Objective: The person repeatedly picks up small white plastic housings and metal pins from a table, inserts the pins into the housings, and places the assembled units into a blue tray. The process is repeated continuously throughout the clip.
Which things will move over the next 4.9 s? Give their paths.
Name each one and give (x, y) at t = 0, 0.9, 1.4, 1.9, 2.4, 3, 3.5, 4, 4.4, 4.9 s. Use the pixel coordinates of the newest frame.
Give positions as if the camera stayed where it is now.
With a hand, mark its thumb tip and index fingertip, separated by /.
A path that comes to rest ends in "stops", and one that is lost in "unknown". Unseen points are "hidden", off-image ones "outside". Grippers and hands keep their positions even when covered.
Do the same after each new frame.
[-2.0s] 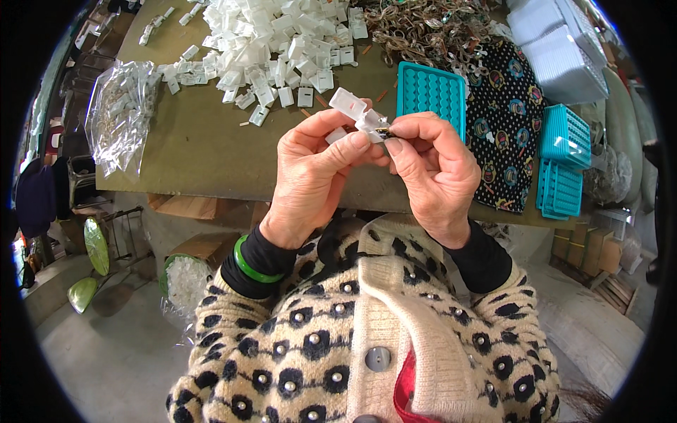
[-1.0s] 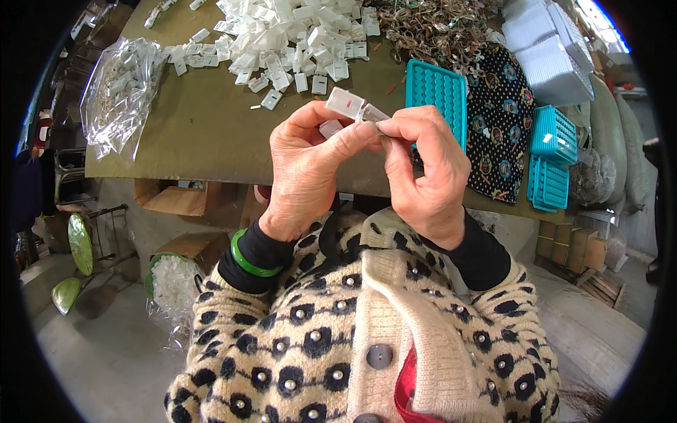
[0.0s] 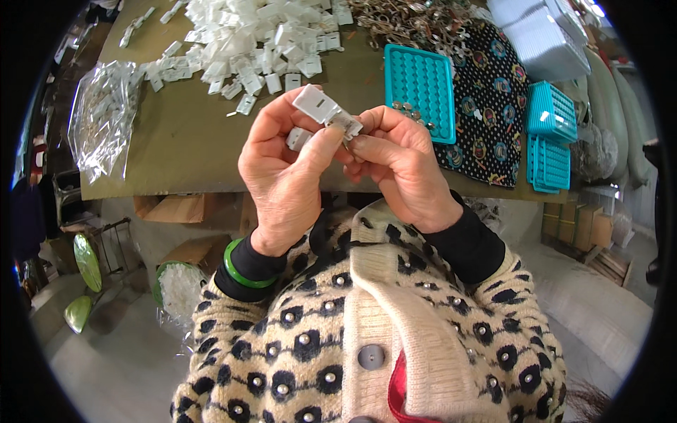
white hinged plastic housing: (329, 112) (362, 133) (370, 129) (362, 130) (376, 115) (390, 118) (384, 124) (359, 133) (355, 105) (362, 99)
white hinged plastic housing: (298, 139) hidden hidden hidden (351, 136) (363, 142) (353, 150) (342, 150) (333, 151) (335, 141)
small circuit board with coiled LED wire: (345, 134) (358, 142) (366, 137) hidden hidden hidden hidden (360, 143) (355, 119) (360, 112)
silver button battery: hidden (442, 108) (431, 117) (418, 114) hidden hidden hidden hidden hidden hidden
left hand: (331, 124)/(313, 89) (360, 148)/(364, 134) (372, 143)/(374, 130) (365, 148)/(369, 129) (377, 134)/(380, 112) (392, 147)/(394, 126) (387, 154)/(386, 130) (359, 144)/(356, 135) (341, 119)/(355, 100) (349, 117)/(357, 96)
right hand: (355, 139)/(356, 131) (446, 113)/(447, 107) (445, 123)/(436, 112) (427, 121)/(427, 117) (427, 114)/(432, 112) (400, 134)/(397, 133) (400, 142)/(397, 129) (418, 112)/(414, 102) (403, 111)/(401, 101) (383, 107)/(386, 95)

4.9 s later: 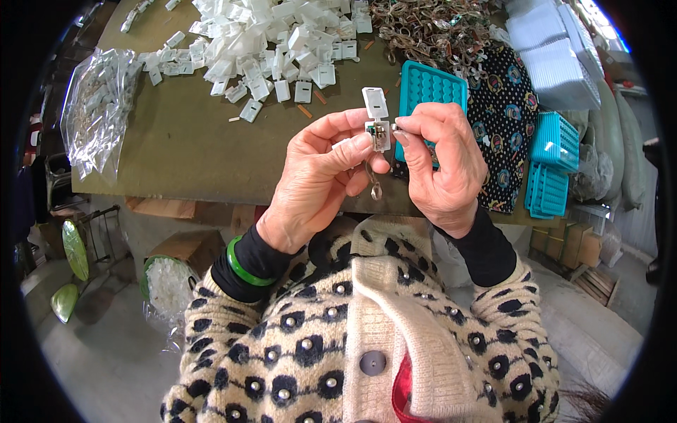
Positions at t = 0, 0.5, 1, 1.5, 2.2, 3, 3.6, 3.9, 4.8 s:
white hinged plastic housing: (378, 119) (390, 134) (401, 148) (395, 166) (382, 172) (403, 171) (387, 170) (383, 165) (357, 152)
white hinged plastic housing: (346, 162) (350, 153) (356, 171) (354, 175) (362, 195) (369, 194) (375, 193) (362, 195) (339, 180)
small circuit board with coiled LED wire: (374, 133) (384, 145) (394, 162) (386, 167) (364, 201) (380, 178) (368, 191) (366, 188) (369, 203)
silver button battery: (396, 127) (392, 146) (393, 156) (393, 167) hidden hidden hidden hidden hidden
left hand: (363, 139)/(372, 115) (377, 148)/(380, 130) (387, 168)/(386, 146) (376, 171)/(378, 152) (358, 163)/(368, 164) (380, 164)/(383, 168) (365, 165)/(373, 148) (361, 155)/(370, 159) (337, 152)/(335, 144)
right hand: (399, 130)/(405, 120) (394, 151)/(402, 142) (403, 156)/(400, 110) (408, 148)/(412, 139) (362, 174)/(377, 151) (370, 176)/(400, 162) (386, 187)/(385, 158) (384, 175)/(377, 151) (398, 179)/(400, 149)

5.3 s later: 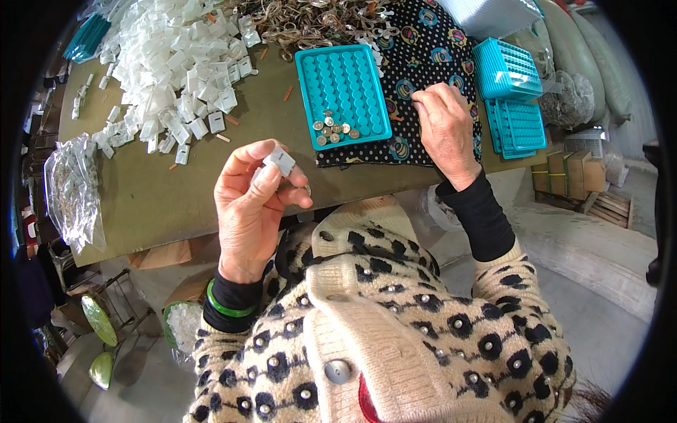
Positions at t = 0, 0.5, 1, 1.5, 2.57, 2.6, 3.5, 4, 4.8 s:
white hinged plastic housing: (279, 162) (304, 169) (307, 167) (293, 162) (307, 165) (308, 165) (307, 166) (301, 166) (302, 174)
white hinged plastic housing: (257, 176) (264, 182) (272, 189) (280, 195) hidden hidden hidden hidden hidden
thin plastic pull tab: hidden hidden (375, 127) (303, 152) (318, 156) (319, 157) (312, 161) (308, 164) hidden
left hand: (269, 167)/(270, 145) (288, 168)/(298, 149) (292, 167)/(301, 144) (270, 162)/(288, 140) (287, 159)/(301, 143) (287, 159)/(301, 143) (286, 162)/(297, 149) (281, 161)/(293, 149) (289, 167)/(297, 158)
right hand: (418, 104)/(417, 98) (421, 103)/(424, 102) (384, 125)/(381, 121) (313, 151)/(315, 147) (339, 151)/(332, 150) (340, 151)/(333, 150) unknown

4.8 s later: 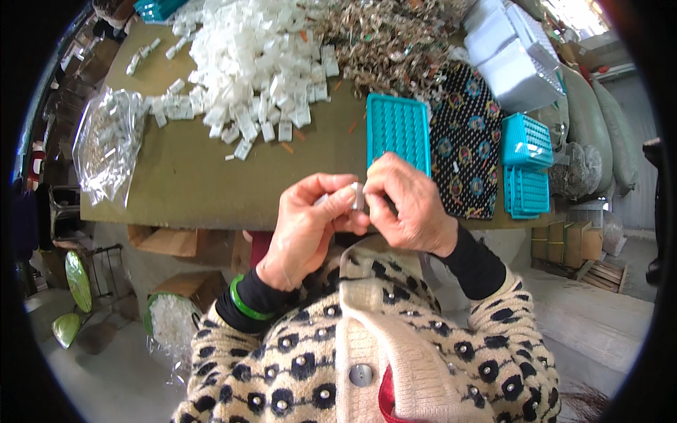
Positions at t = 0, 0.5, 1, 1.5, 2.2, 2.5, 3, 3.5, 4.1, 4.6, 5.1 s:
white hinged plastic housing: (358, 197) (357, 187) (346, 183) (339, 188) (301, 164) (305, 170) hidden hidden hidden hidden hidden
white hinged plastic housing: hidden hidden (319, 184) (312, 188) (286, 179) (289, 183) (299, 202) (311, 221) hidden hidden hidden
small circuit board with coiled LED wire: hidden hidden hidden (410, 10) (337, 157) (339, 158) (351, 172) (331, 187) (322, 201) (317, 168) (289, 119)
white hinged plastic housing: hidden hidden hidden hidden hidden hidden hidden hidden hidden (193, 109) (272, 128)
handful of white plastic housings: hidden hidden hidden hidden hidden hidden hidden hidden hidden (185, 134) (249, 163)
left hand: (348, 188)/(354, 183) (345, 179)/(352, 173) (344, 173)/(344, 169) (344, 176)/(339, 173) (329, 163)/(330, 138) (333, 168)/(332, 153) (339, 178)/(335, 174) (326, 186)/(325, 191) (181, 103)/(181, 93) (178, 110)/(181, 99) (241, 126)/(258, 118)
right hand: (375, 193)/(377, 191) (363, 186)/(370, 183) (361, 20)/(375, 19) outside/(400, 6) (353, 162)/(345, 158) (354, 170)/(352, 163) (367, 174)/(362, 169) (347, 196)/(338, 184) (331, 205)/(331, 199) (322, 175)/(321, 167) (292, 126)/(295, 117)

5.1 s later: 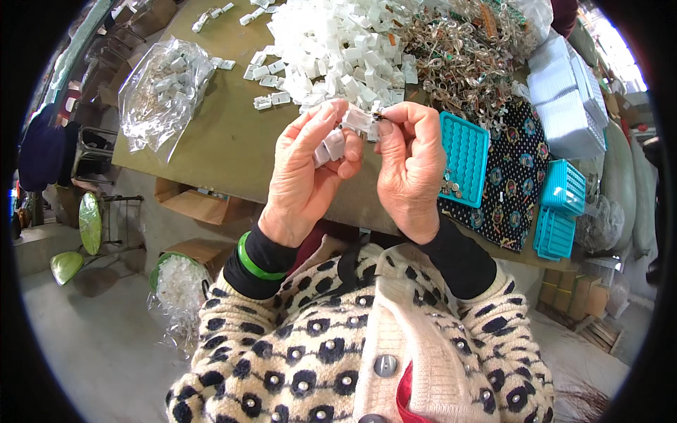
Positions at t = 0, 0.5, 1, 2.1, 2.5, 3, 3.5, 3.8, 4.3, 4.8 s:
small circuit board with coiled LED wire: (377, 116) (376, 163) (405, 160) (407, 177) (404, 176) (391, 188) (392, 184) (392, 191) (410, 189) (413, 186)
white hinged plastic housing: (360, 121) (371, 177) (400, 145) (403, 157) (394, 160) (383, 165) (397, 177) (397, 186) (414, 180) (419, 178)
handful of white plastic housings: (329, 148) (342, 191) (372, 185) (371, 176) (375, 194) (353, 187) (361, 192) (370, 191) (385, 191) (386, 192)
silver button battery: hidden hidden hidden hidden hidden hidden (449, 182) (466, 178) (459, 186) (430, 196)
left hand: (330, 110)/(346, 107) (357, 161)/(373, 164) (382, 162)/(391, 142) (403, 177)/(396, 160) (391, 167)/(392, 164) (383, 176)/(377, 150) (391, 185)/(399, 176) (393, 198)/(398, 187) (410, 195)/(413, 177) (416, 199)/(417, 174)
right hand: (378, 123)/(384, 116) (387, 168)/(384, 163) (413, 172)/(418, 166) (418, 192)/(419, 184) (409, 183)/(417, 178) (395, 193)/(398, 188) (452, 187)/(457, 179) (467, 182)/(472, 182) (463, 192)/(464, 186) (438, 199)/(443, 193)

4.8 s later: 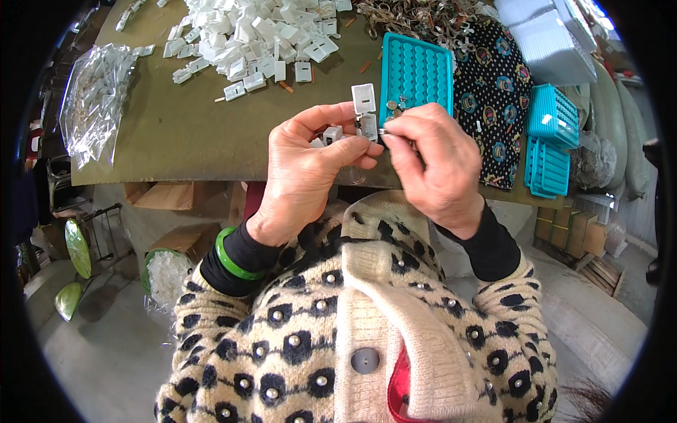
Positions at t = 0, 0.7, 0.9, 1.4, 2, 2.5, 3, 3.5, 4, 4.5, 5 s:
small circuit board with coiled LED wire: (360, 124) (360, 127) (355, 129) (351, 119) (360, 115) (359, 125) (357, 135) (359, 129) (373, 131) (366, 169) (354, 178)
white hinged plastic housing: (366, 113) (365, 114) (359, 117) (354, 110) (366, 102) (366, 113) (365, 119) (369, 119) (380, 128) (375, 138) (358, 146)
handful of white plastic housings: (328, 136) (325, 139) (323, 139) (320, 137) (316, 135) (317, 137) (314, 144) (324, 141) (334, 137) (345, 164) (337, 175)
silver button battery: (382, 132) (367, 128) (367, 127) (368, 125) (368, 123) (367, 129) (366, 135) (364, 142) (380, 144) hidden hidden
silver button battery: hidden hidden hidden hidden (380, 109) (366, 125) (366, 126) (366, 128) (380, 131) hidden hidden
left hand: (366, 140)/(364, 110) (364, 140)/(362, 113) (360, 136)/(356, 120) (350, 120)/(354, 112) (351, 118)/(359, 100) (349, 129)/(354, 114) (350, 142)/(351, 126) (346, 129)/(351, 116) (363, 135)/(360, 121) (355, 120)/(359, 122) (344, 123)/(343, 126)
right hand: (394, 135)/(398, 126) (375, 131)/(376, 123) (384, 130)/(382, 123) (416, 105)/(405, 93) (385, 114)/(391, 103) (373, 127)/(378, 119) (365, 130)/(364, 95) (384, 103)/(375, 81) (390, 105)/(390, 94) (364, 139)/(370, 112) (369, 149)/(368, 116)

